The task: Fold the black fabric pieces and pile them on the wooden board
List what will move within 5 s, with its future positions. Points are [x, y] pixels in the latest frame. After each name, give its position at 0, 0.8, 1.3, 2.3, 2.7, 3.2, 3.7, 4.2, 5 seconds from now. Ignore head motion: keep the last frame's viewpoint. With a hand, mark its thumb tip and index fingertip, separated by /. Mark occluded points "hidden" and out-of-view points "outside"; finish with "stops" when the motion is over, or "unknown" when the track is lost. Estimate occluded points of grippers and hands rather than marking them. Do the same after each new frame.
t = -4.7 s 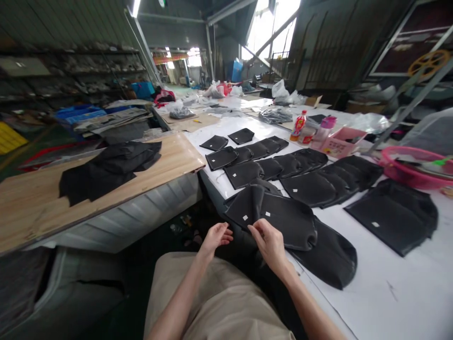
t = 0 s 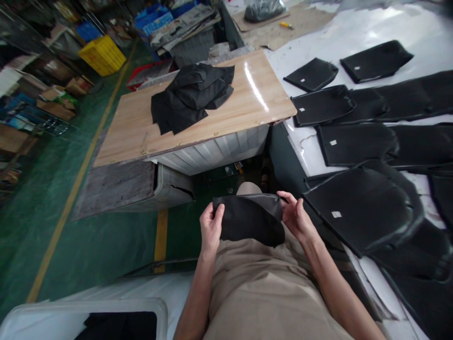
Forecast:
right hand: [298, 199]/[277, 195] [280, 201]/[282, 204] [285, 199]/[287, 206] [282, 205]/[284, 204] [283, 203]/[285, 208] [283, 202]/[287, 207] [283, 204]/[289, 207] [287, 201]/[293, 207] [276, 209]/[286, 204]

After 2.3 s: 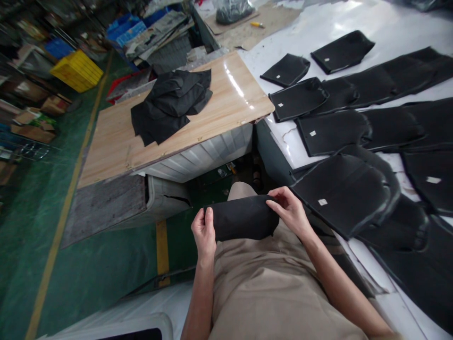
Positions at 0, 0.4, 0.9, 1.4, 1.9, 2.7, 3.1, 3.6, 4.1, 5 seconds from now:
right hand: [268, 201]/[271, 200] [269, 199]/[272, 203] [269, 198]/[274, 202] [269, 200]/[276, 202] [272, 196]/[279, 201] [264, 206]/[273, 199] [266, 203]/[276, 201] [266, 201]/[275, 202] [264, 208]/[266, 211] [261, 210]/[265, 210]

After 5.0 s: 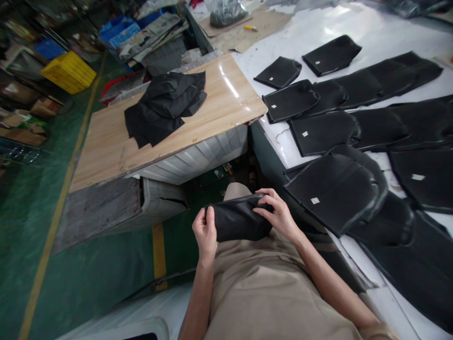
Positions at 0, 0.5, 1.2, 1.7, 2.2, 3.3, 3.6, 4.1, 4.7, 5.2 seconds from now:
black fabric piece: [239, 218] [241, 217] [243, 217] [244, 218] [243, 216] [253, 220] [254, 223] [259, 229] [256, 226] [253, 225]
left hand: [211, 209]/[214, 217] [211, 208]/[214, 216] [211, 209]/[215, 215] [209, 208]/[212, 214] [206, 208]/[210, 211] [250, 216]/[247, 208] [239, 213]/[231, 223] [261, 214]/[250, 217] [246, 205]/[244, 219] [251, 204]/[252, 212]
right hand: [255, 209]/[259, 210] [264, 200]/[270, 202] [266, 198]/[274, 202] [267, 198]/[275, 202] [266, 198]/[276, 202] [253, 212]/[263, 216] [265, 209]/[275, 213] [256, 212]/[255, 211] [256, 217]/[263, 212] [256, 216]/[260, 217]

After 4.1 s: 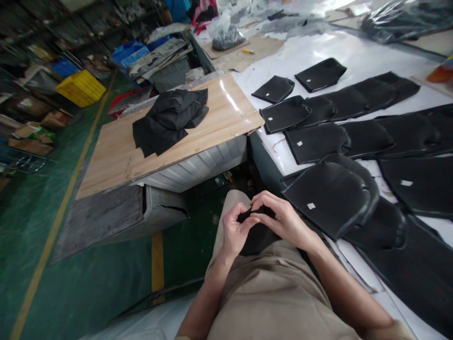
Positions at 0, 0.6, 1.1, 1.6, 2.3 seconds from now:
left hand: [259, 217]/[249, 221] [245, 209]/[244, 222] [250, 208]/[251, 216] [252, 210]/[252, 214] [254, 213]/[254, 217]

